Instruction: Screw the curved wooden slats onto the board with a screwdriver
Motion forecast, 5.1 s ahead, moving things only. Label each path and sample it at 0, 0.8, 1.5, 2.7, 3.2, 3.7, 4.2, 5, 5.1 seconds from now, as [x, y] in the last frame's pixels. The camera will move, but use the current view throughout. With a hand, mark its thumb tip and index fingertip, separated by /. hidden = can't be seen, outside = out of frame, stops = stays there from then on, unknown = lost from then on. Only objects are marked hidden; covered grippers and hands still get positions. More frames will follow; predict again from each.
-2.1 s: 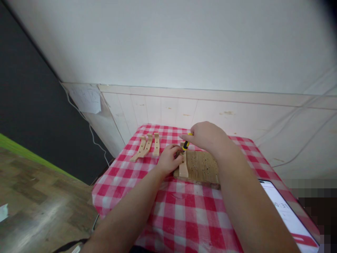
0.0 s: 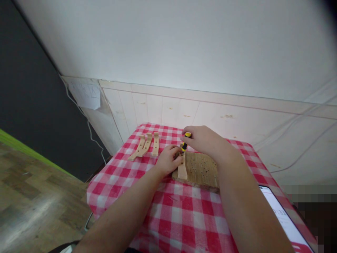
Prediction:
yellow and black screwdriver: [185, 143] [184, 143] [187, 145] [188, 145] [187, 145] [194, 140] [187, 132] [191, 130] [195, 129]
left hand: [180, 158]/[183, 154] [180, 157]/[183, 154] [179, 157]/[183, 154] [179, 157]/[183, 154] [180, 157]/[183, 153] [179, 157]/[183, 154] [172, 148]/[175, 141] [171, 156]/[173, 158] [170, 157]/[173, 160]
right hand: [183, 137]/[185, 140] [187, 138]/[186, 140] [187, 141]/[184, 142] [188, 141]/[191, 143] [183, 141]/[188, 143] [197, 137]/[197, 137] [192, 127]/[187, 127] [189, 133]/[192, 140] [191, 133]/[193, 141]

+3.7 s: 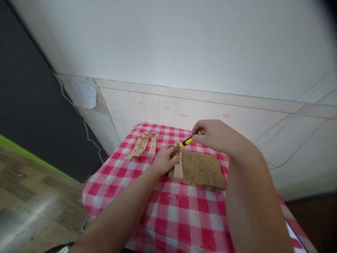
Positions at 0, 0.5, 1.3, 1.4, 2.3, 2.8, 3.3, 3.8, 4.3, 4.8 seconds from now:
yellow and black screwdriver: [190, 140] [183, 131] [188, 129] [192, 129] [187, 133] [186, 136] [186, 133] [186, 134] stops
left hand: [176, 156]/[180, 153] [168, 147]/[172, 140] [168, 155]/[170, 157] [167, 157]/[169, 159] [166, 157]/[168, 158] [166, 157]/[169, 158] [168, 152]/[171, 152] [177, 157]/[182, 156] [178, 160]/[184, 161] [178, 163]/[181, 162]
right hand: [193, 136]/[193, 136] [188, 127]/[184, 127] [186, 132]/[189, 140] [188, 133]/[190, 141] [184, 137]/[186, 142] [183, 138]/[186, 142] [184, 136]/[185, 140] stops

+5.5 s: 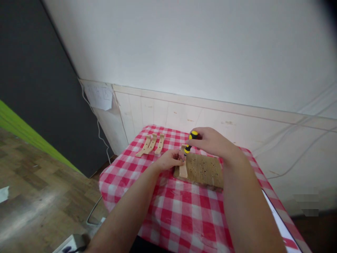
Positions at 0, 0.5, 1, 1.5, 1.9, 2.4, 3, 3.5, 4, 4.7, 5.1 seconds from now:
yellow and black screwdriver: [190, 143] [187, 147] [185, 147] [188, 149] [184, 148] [185, 147] [185, 146] [185, 146] [187, 147] stops
right hand: [189, 141]/[194, 144] [184, 147]/[190, 148] [184, 147]/[183, 144] [190, 143]/[185, 138] [186, 144]/[180, 143] [185, 142]/[182, 143] [185, 139]/[178, 140] [185, 139]/[179, 139] [189, 139]/[183, 140] [191, 141]/[182, 143] [189, 140]/[185, 137]

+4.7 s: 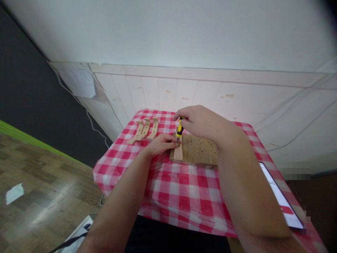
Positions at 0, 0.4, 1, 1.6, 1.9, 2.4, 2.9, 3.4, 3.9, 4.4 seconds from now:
yellow and black screwdriver: [180, 128] [180, 127] [177, 128] [177, 129] [177, 130] [179, 128] [178, 130] [178, 128] [169, 131] [167, 131]
right hand: [183, 120]/[174, 124] [181, 119]/[176, 116] [176, 122]/[171, 122] [178, 123]/[168, 125] [174, 123]/[169, 126] [179, 122]/[176, 124] [180, 125]/[177, 128] [178, 123]/[174, 123] [176, 124]/[169, 124] [165, 124]/[155, 121]

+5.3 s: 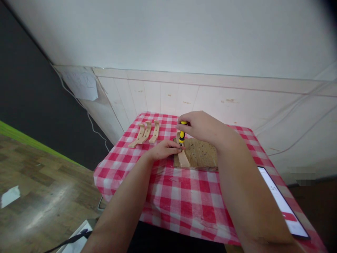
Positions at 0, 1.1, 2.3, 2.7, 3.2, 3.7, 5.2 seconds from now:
right hand: [180, 125]/[184, 131] [182, 129]/[181, 132] [186, 131]/[180, 134] [184, 130]/[186, 133] [184, 128]/[188, 131] [183, 127]/[186, 128] [185, 129]/[181, 130]

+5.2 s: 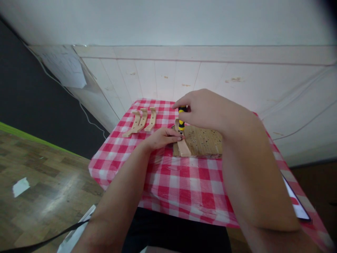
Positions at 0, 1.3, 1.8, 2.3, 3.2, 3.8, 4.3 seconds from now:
right hand: [182, 114]/[178, 116] [176, 113]/[178, 120] [182, 114]/[184, 118] [183, 112]/[186, 115] [180, 113]/[179, 115] [181, 114]/[190, 115] [176, 115]/[180, 116]

